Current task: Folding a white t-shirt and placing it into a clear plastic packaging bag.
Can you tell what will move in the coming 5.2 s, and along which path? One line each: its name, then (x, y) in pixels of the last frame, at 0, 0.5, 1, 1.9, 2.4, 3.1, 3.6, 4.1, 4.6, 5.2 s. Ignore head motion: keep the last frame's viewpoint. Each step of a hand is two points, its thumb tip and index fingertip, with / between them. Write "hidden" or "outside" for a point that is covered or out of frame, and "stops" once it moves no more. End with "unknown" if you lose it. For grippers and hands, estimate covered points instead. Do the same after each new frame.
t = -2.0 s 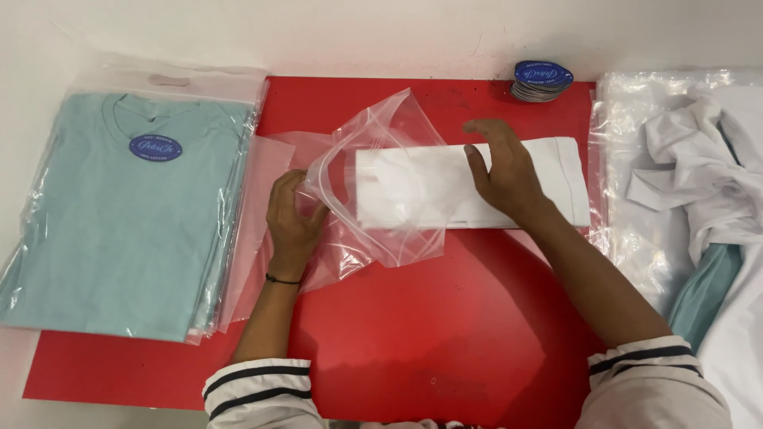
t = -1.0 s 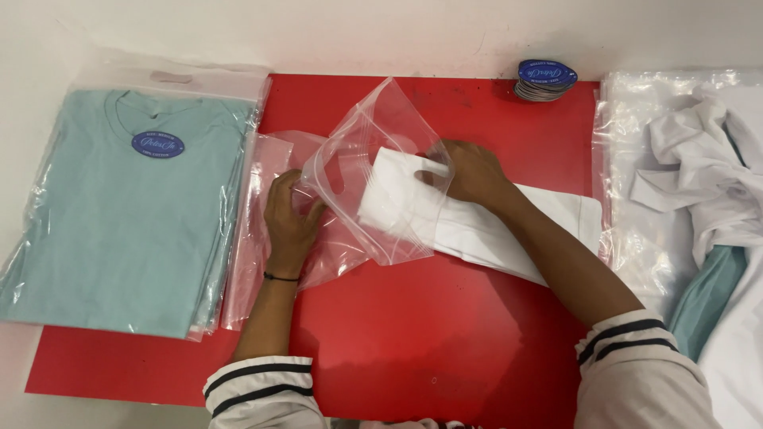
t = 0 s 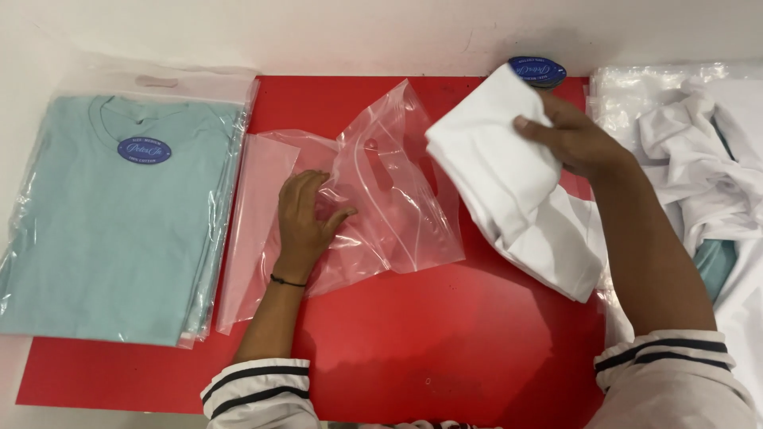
folded white t-shirt: (525, 191) (468, 223) (474, 227) (445, 224) (492, 235) (437, 224) (434, 223) (402, 215) (464, 244) (411, 226)
clear plastic zip bag: (343, 209) (336, 211) (347, 210) (359, 208) (397, 207) (380, 190) (381, 191) (379, 189) (426, 202) (417, 195)
left hand: (355, 210)/(327, 176) (365, 225)/(333, 176) (354, 218)/(334, 177) (385, 253)/(367, 188) (318, 192)/(298, 168) (393, 265)/(373, 188) (394, 265)/(373, 187) (388, 262)/(363, 182) (396, 264)/(371, 186) (393, 262)/(364, 183)
right hand: (513, 123)/(501, 99) (404, 177)/(393, 159) (464, 207)/(463, 178) (439, 210)/(430, 181) (489, 220)/(482, 187) (431, 210)/(435, 170) (438, 236)/(422, 195) (410, 231)/(405, 181) (459, 265)/(455, 214) (413, 243)/(404, 193)

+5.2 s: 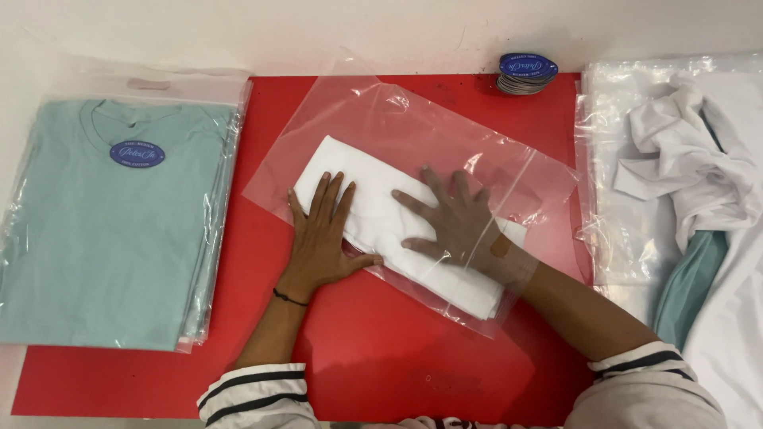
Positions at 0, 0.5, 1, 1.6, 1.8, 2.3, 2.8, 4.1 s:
folded white t-shirt: (403, 226) (397, 225) (373, 217) (356, 212) (347, 205) stops
clear plastic zip bag: (408, 195) (408, 195) (398, 193) (398, 194) (396, 191) (394, 188) stops
left hand: (385, 262)/(354, 184) (385, 261)/(355, 184) (377, 258)/(344, 179) (378, 261)/(346, 180) (376, 256)/(341, 177) (376, 249)/(338, 176) (378, 249)/(335, 173) (373, 226)/(356, 193)
right hand: (405, 243)/(394, 193) (418, 258)/(400, 215) (407, 256)/(391, 202) (402, 262)/(379, 210) (394, 254)/(373, 199) (434, 295)/(401, 264) (428, 237)/(408, 218) (424, 236)/(422, 218)

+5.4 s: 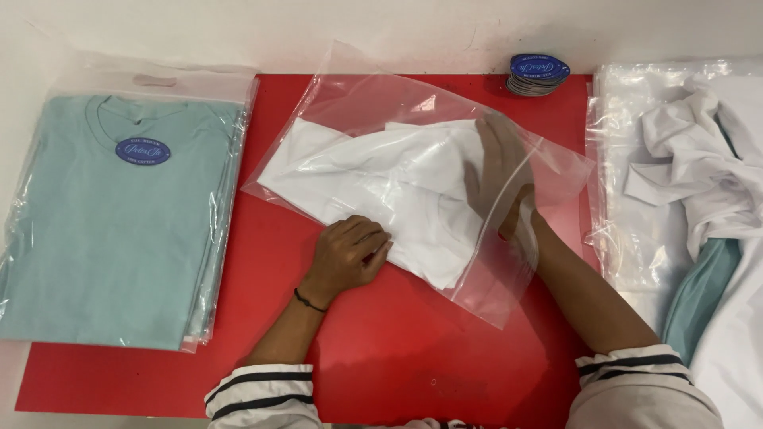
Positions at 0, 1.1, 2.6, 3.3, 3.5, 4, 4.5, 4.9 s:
clear plastic zip bag: (415, 188) (411, 198) (423, 206) stops
left hand: (389, 242)/(387, 240) (369, 224)/(360, 205) (365, 219)/(340, 191) (362, 218)/(340, 191) (362, 218)/(340, 191) (362, 218)/(338, 191) (386, 240)/(343, 188) (388, 242)/(343, 188)
right hand: (464, 163)/(478, 117) (387, 182)/(389, 138) (383, 177)/(384, 133) (462, 176)/(468, 153) (457, 180)/(453, 154) (439, 193)/(451, 145) (451, 222)/(475, 163) (444, 236)/(459, 171)

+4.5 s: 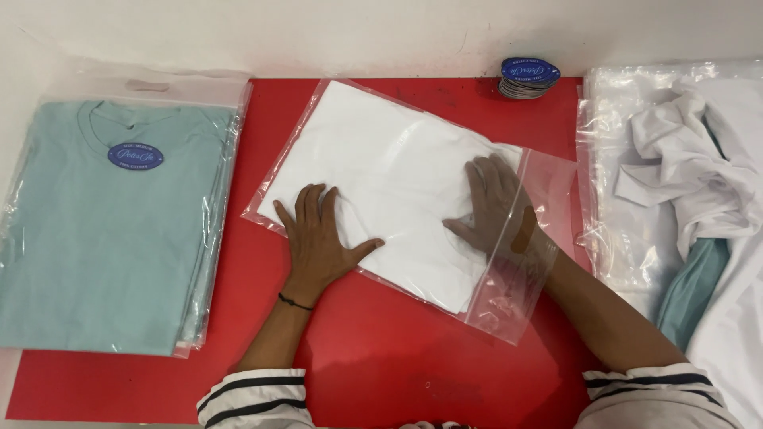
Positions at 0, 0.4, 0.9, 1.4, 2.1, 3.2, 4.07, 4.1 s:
right hand: (444, 223)/(467, 164) (437, 237)/(450, 172) (426, 263)/(432, 189) (433, 237)/(448, 183) (421, 244)/(433, 177) (533, 89)/(539, 60) (544, 62)/(543, 59) (546, 60)/(543, 56)

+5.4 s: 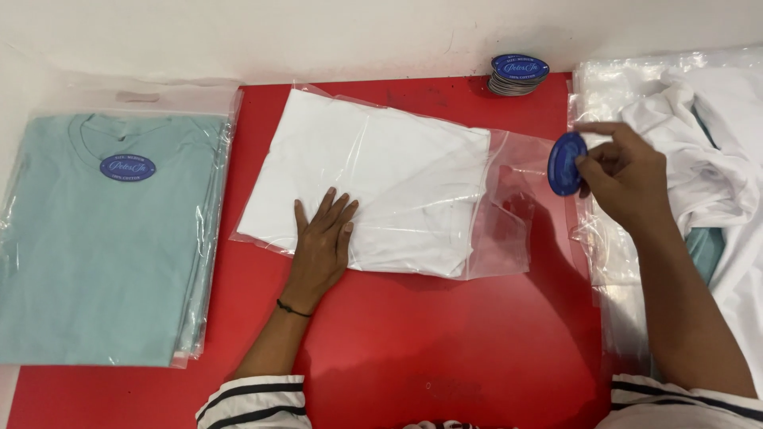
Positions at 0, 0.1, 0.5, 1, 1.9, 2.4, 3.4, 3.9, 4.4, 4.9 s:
folded white t-shirt: (370, 187) (370, 187) (370, 189) (369, 192) (368, 209) (391, 237) (428, 267) stops
clear plastic zip bag: (399, 191) (400, 190) (401, 192) (401, 197) (392, 201) (405, 221) (427, 244) stops
blue oval brand tag: (568, 163) (561, 193) (471, 206) (438, 205) (440, 188) (433, 165) (419, 181) stops
left hand: (351, 222)/(358, 202) (350, 221)/(358, 201) (351, 222)/(358, 200) (367, 232)/(355, 197) (361, 207)/(346, 185) (373, 207)/(361, 189) (330, 142)/(332, 149) (331, 142)/(337, 147) stops
right hand: (584, 162)/(581, 126) (577, 186)/(564, 172) (489, 205)/(485, 187) (466, 200)/(458, 198) (473, 237)/(467, 199) (476, 217)/(466, 182) (458, 209)/(461, 176) (460, 196)/(464, 167) (348, 139)/(334, 71) (341, 145)/(366, 135)

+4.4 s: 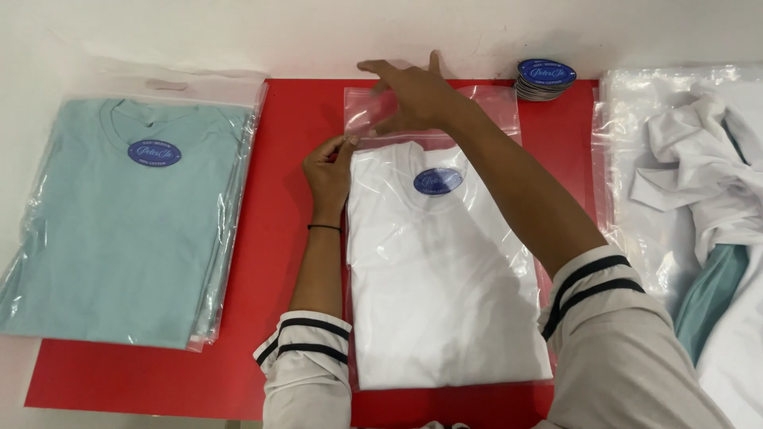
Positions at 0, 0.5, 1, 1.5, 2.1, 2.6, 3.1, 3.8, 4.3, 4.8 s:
blue oval brand tag: (438, 181) (437, 180) (438, 181) (438, 182) (439, 181) (421, 174) (433, 173) stops
left hand: (354, 139)/(357, 138) (359, 138)/(362, 140) (358, 140)/(357, 146) (358, 140)/(359, 142) (360, 139)/(360, 141) (353, 140)/(336, 116) (418, 160)/(409, 131) (412, 162)/(414, 136) (414, 164)/(416, 137) (411, 171)/(414, 137)
right hand: (370, 136)/(360, 68) (362, 142)/(388, 133) (395, 136)/(409, 132) (402, 144)/(407, 139) (419, 137)/(417, 135) (431, 168)/(437, 131) (436, 182)/(442, 150) (444, 168)/(436, 141) (440, 160)/(425, 138) (442, 165)/(426, 135)

